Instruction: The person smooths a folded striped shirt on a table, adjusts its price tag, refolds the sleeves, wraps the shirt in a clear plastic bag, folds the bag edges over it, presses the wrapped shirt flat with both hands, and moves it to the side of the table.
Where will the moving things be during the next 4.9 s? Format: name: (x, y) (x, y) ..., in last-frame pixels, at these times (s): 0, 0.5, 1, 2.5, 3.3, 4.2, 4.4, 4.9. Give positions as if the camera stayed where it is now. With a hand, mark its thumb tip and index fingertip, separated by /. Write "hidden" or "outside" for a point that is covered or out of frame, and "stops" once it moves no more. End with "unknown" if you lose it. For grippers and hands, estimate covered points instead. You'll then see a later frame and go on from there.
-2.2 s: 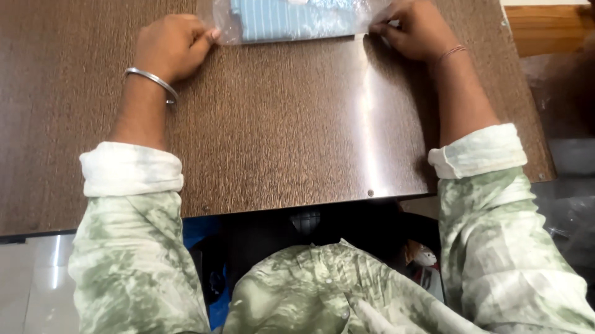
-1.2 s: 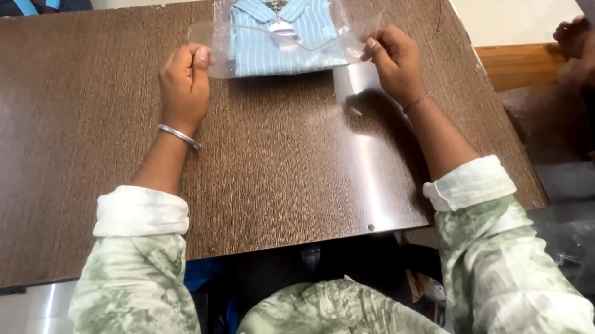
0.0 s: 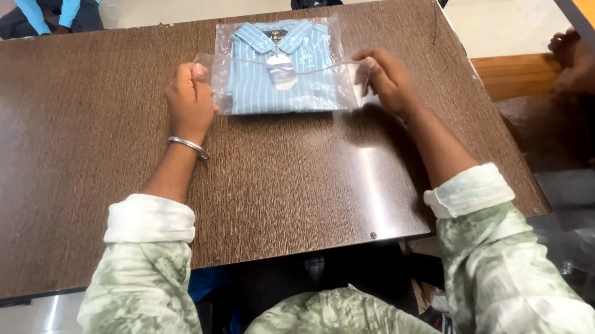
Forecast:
blue striped shirt in clear plastic bag: (280, 67) (277, 65) (280, 66) (288, 72) (290, 78) (292, 81) (294, 81) (308, 95)
left hand: (199, 71)/(205, 73) (191, 66)/(199, 76) (196, 73)/(200, 78) (229, 97)/(211, 96) (224, 97)/(219, 105) (225, 98)/(220, 96) (227, 99)/(224, 97) (260, 130)/(247, 118)
right hand: (369, 58)/(357, 63) (339, 79)/(335, 73) (349, 67)/(346, 70) (350, 79)/(363, 73) (353, 73)/(363, 82) (354, 70)/(361, 83) (357, 71)/(366, 83) (371, 90)/(382, 96)

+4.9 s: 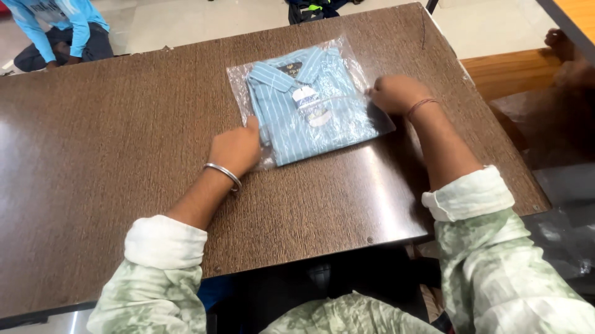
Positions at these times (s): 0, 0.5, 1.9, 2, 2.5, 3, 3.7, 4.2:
blue striped shirt in clear plastic bag: (305, 104) (303, 104) (328, 126) (328, 125) (328, 122) (324, 115) (315, 116) (313, 117)
left hand: (260, 141)/(247, 130) (257, 142)/(250, 133) (277, 160)/(276, 151) (277, 157)/(276, 150) (269, 146)/(267, 139) (262, 139)/(260, 131) (256, 94)/(259, 80) (323, 56)/(311, 50)
right hand: (366, 95)/(378, 101) (276, 139)/(277, 110) (330, 84)/(346, 51) (330, 84)/(345, 51) (329, 84)/(338, 58) (328, 75)/(328, 59) (318, 79)/(322, 61) (316, 79)/(324, 54)

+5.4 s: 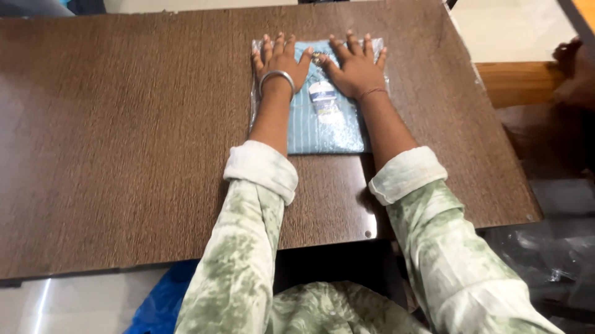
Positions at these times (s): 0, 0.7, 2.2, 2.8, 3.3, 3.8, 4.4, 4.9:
left hand: (310, 48)/(291, 34) (316, 50)/(290, 34) (315, 55)/(290, 40) (314, 49)/(291, 38) (315, 48)/(297, 37) (318, 58)/(300, 40) stops

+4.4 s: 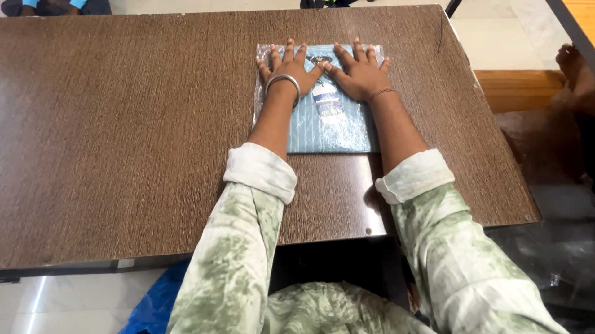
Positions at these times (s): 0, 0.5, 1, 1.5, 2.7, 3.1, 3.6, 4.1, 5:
left hand: (325, 64)/(302, 43) (322, 61)/(302, 43) (322, 63)/(302, 44) (323, 62)/(303, 43) (309, 55)/(289, 43) (308, 56)/(288, 42) (309, 57)/(282, 41) (308, 56)/(282, 42) (304, 59)/(284, 41)
right hand: (324, 67)/(335, 44) (328, 67)/(334, 43) (328, 68)/(335, 44) (328, 67)/(336, 43) (340, 55)/(352, 38) (338, 51)/(355, 28) (337, 56)/(354, 35) (344, 40)/(359, 20) (291, 60)/(302, 37)

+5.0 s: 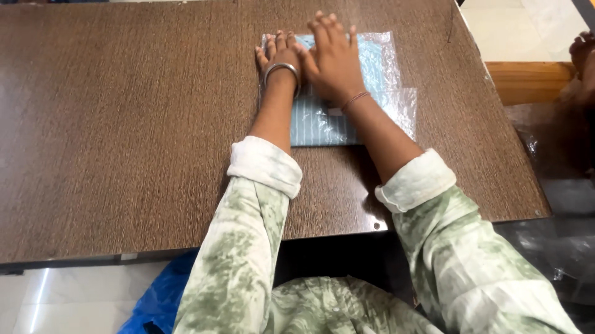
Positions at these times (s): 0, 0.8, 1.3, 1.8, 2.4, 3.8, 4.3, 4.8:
blue striped shirt in clear plastic bag: (330, 90) (330, 90) (330, 90) (330, 90) (330, 90) (300, 58) (333, 20) (325, 47)
left hand: (308, 48)/(288, 28) (315, 45)/(287, 30) (315, 45)/(287, 29) (315, 44)/(287, 30) (311, 43)/(283, 29) outside/(313, 0) unknown
right hand: (296, 49)/(308, 25) (331, 46)/(351, 19) (330, 47)/(349, 20) (328, 49)/(345, 27) (351, 21)/(363, 9) (318, 93)/(318, 91) (380, 38)/(375, 32) (399, 23)/(386, 8)

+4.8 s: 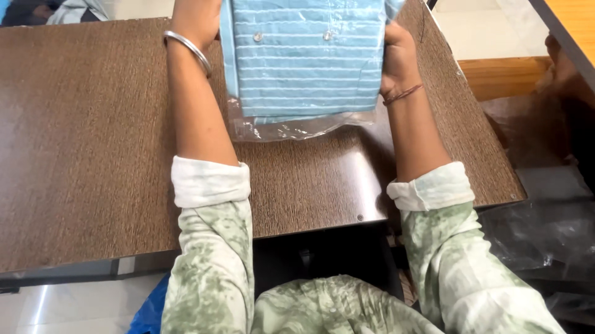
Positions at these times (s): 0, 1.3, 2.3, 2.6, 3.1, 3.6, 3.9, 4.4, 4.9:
blue striped shirt in clear plastic bag: (305, 51) (305, 84) (306, 80) (306, 80) (320, 86) (317, 89) (317, 89) (317, 89) (311, 94)
left hand: outside/(225, 7) (289, 57)/(268, 32) (291, 54)/(271, 35) (291, 52)/(270, 34) (282, 55)/(279, 40) (283, 56)/(280, 42) (284, 56)/(281, 43) (286, 57)/(281, 42) (311, 74)/(306, 56)
right hand: (372, 26)/(359, 13) (326, 62)/(349, 35) (326, 59)/(344, 39) (328, 59)/(344, 40) (285, 56)/(284, 39) (332, 55)/(338, 37) (336, 52)/(341, 36) (327, 55)/(336, 28) (312, 106)/(315, 63)

